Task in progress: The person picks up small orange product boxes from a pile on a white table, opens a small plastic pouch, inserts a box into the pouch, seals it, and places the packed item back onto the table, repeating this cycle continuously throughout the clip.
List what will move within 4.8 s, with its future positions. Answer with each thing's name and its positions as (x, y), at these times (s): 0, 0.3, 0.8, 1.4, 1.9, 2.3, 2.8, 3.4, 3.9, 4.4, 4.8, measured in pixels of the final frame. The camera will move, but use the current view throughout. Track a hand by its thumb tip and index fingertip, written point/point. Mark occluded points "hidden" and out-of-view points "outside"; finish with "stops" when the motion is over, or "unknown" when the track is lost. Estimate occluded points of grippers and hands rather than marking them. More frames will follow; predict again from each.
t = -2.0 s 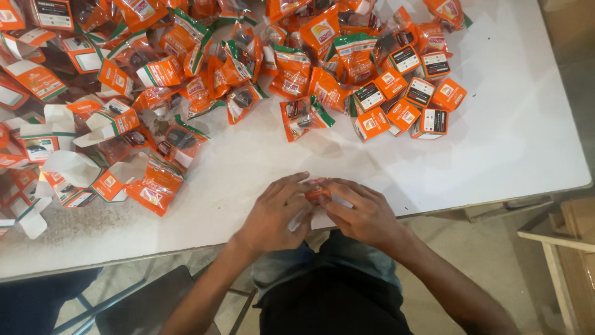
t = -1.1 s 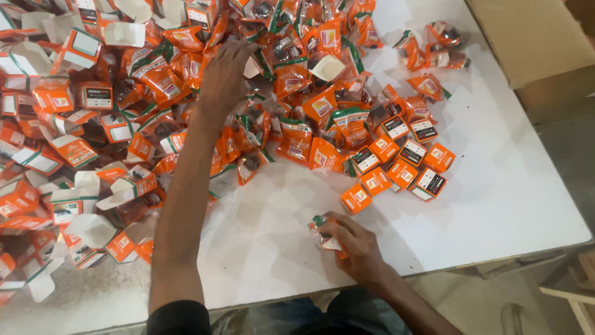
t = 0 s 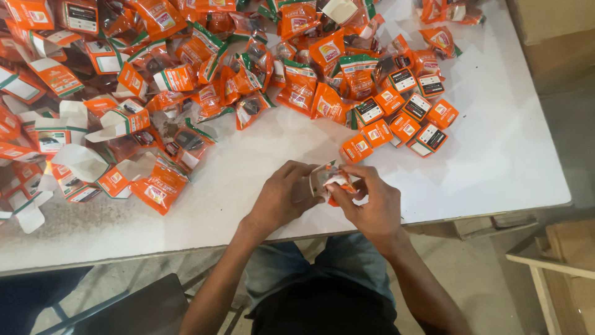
orange plastic pouch: (338, 184) (325, 181) (316, 172) (319, 166) hidden hidden hidden hidden hidden hidden hidden
small orange product box: (317, 182) (318, 172) (317, 169) (319, 167) (312, 160) (310, 159) (312, 171) (305, 167) (303, 173) (303, 173) (312, 179)
left hand: (321, 200)/(316, 166) (320, 196)/(318, 160) (322, 192)/(313, 160) (313, 186)/(308, 155) (303, 186)/(306, 168) (304, 176)/(300, 151) (306, 184)/(298, 180) (302, 184)/(303, 176) (293, 190)/(299, 180) (293, 193)/(297, 185) (293, 191)/(309, 180)
right hand: (329, 186)/(342, 169) (326, 214)/(326, 171) (318, 177)/(328, 169) (305, 194)/(316, 166) (318, 188)/(314, 163) (314, 180)/(313, 152) (317, 180)/(320, 174) (312, 182)/(309, 171) (312, 182)/(308, 174) (313, 189)/(308, 179) (309, 193)/(313, 184)

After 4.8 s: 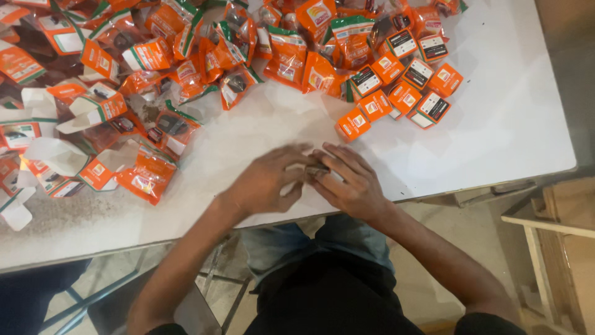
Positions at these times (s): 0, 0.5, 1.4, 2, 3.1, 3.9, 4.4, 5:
small orange product box: (316, 167) (364, 66) (369, 89) stops
orange plastic pouch: (322, 75) (325, 94) (348, 152) (360, 163) (331, 177) (326, 174) hidden hidden
small orange product box: outside outside (308, 182) (311, 177) (322, 181) (325, 171) (325, 164) (327, 175)
left hand: (296, 181)/(313, 169) outside (310, 201)/(311, 168) (314, 195)/(311, 145) (330, 196)/(338, 151) (323, 187)/(310, 165) (317, 186)/(323, 174) (318, 193)/(323, 182)
right hand: (314, 182)/(318, 173) (336, 103)/(338, 77) (351, 173)/(350, 147) (348, 161)/(352, 139) (331, 177)/(334, 168) (325, 192)/(332, 161) (333, 189)/(328, 174) (337, 197)/(334, 178)

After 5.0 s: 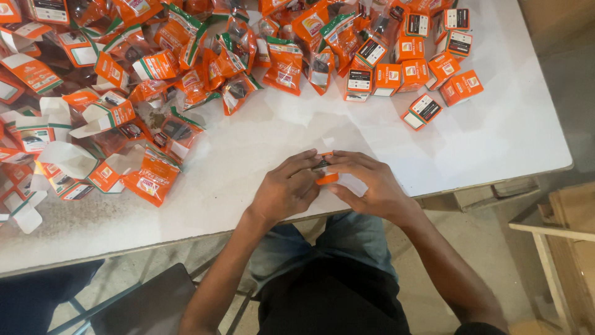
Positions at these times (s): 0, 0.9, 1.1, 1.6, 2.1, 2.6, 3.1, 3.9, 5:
small orange product box: (325, 170) (334, 160) (360, 66) (360, 66) (360, 66) (360, 66) (360, 66) (360, 66) hidden
orange plastic pouch: (283, 65) (283, 65) (283, 65) (294, 145) (292, 142) (291, 143) (296, 140) (290, 145) (293, 148)
left hand: (317, 186)/(320, 174) (299, 169)/(314, 153) (255, 104)/(263, 80) outside outside outside outside (227, 12)/outside (228, 26)/outside
right hand: (335, 189)/(331, 170) (331, 168)/(333, 160) (311, 123)/(305, 94) (298, 162)/(291, 139) (299, 164)/(288, 138) (297, 162)/(287, 138) (299, 157)/(289, 134) (295, 164)/(287, 140) (297, 166)/(289, 142)

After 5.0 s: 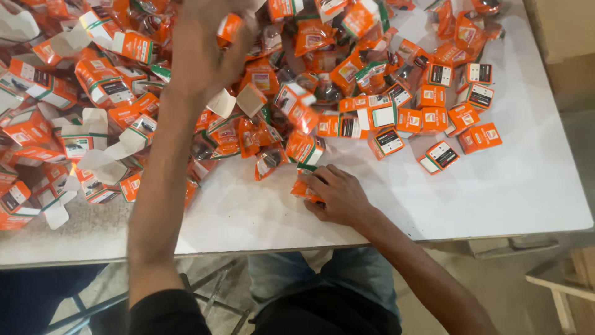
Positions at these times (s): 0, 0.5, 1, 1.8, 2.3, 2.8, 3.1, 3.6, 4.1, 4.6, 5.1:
orange plastic pouch: (306, 184) (374, 226) (354, 199) (315, 191) (329, 207) (316, 200) (317, 201) (317, 203) (315, 199) hidden hidden
small orange product box: (304, 148) (324, 169) (325, 191) (296, 194) (324, 205) (316, 197) (319, 196) (317, 194) (313, 194) (319, 192) (324, 191)
left hand: (259, 73)/(261, 41) (307, 187)/(318, 156) (334, 213)/(322, 179) (299, 217)/(284, 165) (330, 218)/(320, 179) (324, 219)/(314, 180) (325, 220)/(315, 183) (320, 214)/(312, 177) (319, 211)/(299, 188) (313, 216)/(315, 188) (317, 216)/(320, 199)
right hand: (307, 201)/(302, 178) (365, 230)/(373, 208) (342, 194)/(349, 189) (309, 203)/(316, 175) (324, 219)/(338, 200) (328, 212)/(323, 194) (323, 205)/(326, 198) (315, 219)/(320, 191) (325, 213)/(330, 188) (320, 212)/(326, 189) (325, 215)/(325, 197)

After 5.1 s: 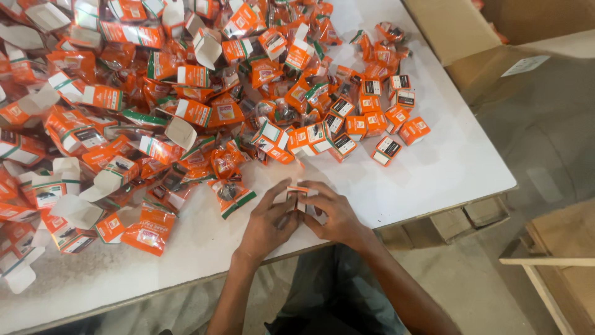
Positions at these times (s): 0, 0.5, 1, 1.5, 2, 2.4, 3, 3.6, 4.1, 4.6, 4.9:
small orange product box: (297, 195) (297, 197) (283, 184) (282, 184) (283, 187) (329, 179) (356, 165) stops
orange plastic pouch: (232, 195) (232, 195) (232, 195) (232, 195) (232, 195) (234, 197) (310, 222) (344, 205) (313, 200) (296, 202) (297, 201)
small orange product box: (271, 139) (271, 139) (271, 139) (271, 139) (271, 139) (271, 139) (280, 135) (294, 209) (299, 207) (296, 202) (296, 199)
left hand: (296, 218)/(295, 202) (291, 207)/(291, 194) (279, 192)/(277, 182) (282, 196)/(280, 186) (278, 204)/(279, 195) (242, 206)/(235, 182) (267, 146)/(283, 116) (293, 228)/(283, 192) (313, 219)/(295, 192) (311, 227)/(295, 194) (313, 222)/(292, 190)
right hand: (303, 217)/(299, 199) (302, 209)/(295, 189) (288, 187)/(285, 179) (289, 189)/(286, 181) (292, 199)/(294, 195) (329, 189)/(323, 180) (298, 220)/(298, 212) (338, 208)/(346, 186) (315, 208)/(321, 190) (306, 222)/(303, 200) (311, 218)/(295, 193)

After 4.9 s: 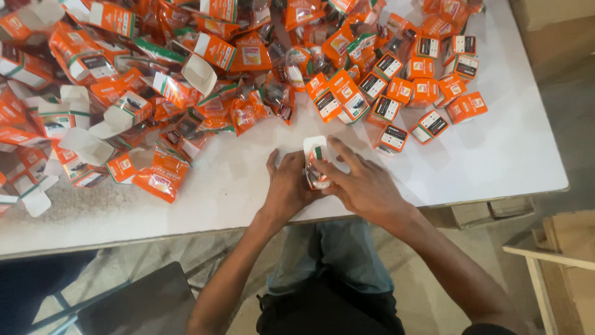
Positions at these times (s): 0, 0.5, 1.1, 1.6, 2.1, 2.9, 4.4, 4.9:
small orange product box: (316, 165) (319, 172) (315, 165) (315, 165) (315, 175) (319, 179) hidden (394, 123)
open orange product box: (349, 96) (349, 96) (349, 96) (349, 96) (349, 96) (349, 96) (351, 194) (331, 226)
left hand: (331, 192)/(313, 156) (329, 193)/(316, 157) (319, 182)/(299, 154) (314, 184)/(310, 174) (309, 191)/(313, 173) (309, 193)/(315, 186) (333, 197)/(350, 180) (359, 282)/(390, 265)
right hand: (331, 190)/(318, 161) (325, 184)/(328, 176) (318, 199)/(322, 163) (324, 186)/(321, 173) (325, 191)/(317, 170) (321, 197)/(326, 189) (319, 60)/(312, 54) (309, 75)/(298, 45)

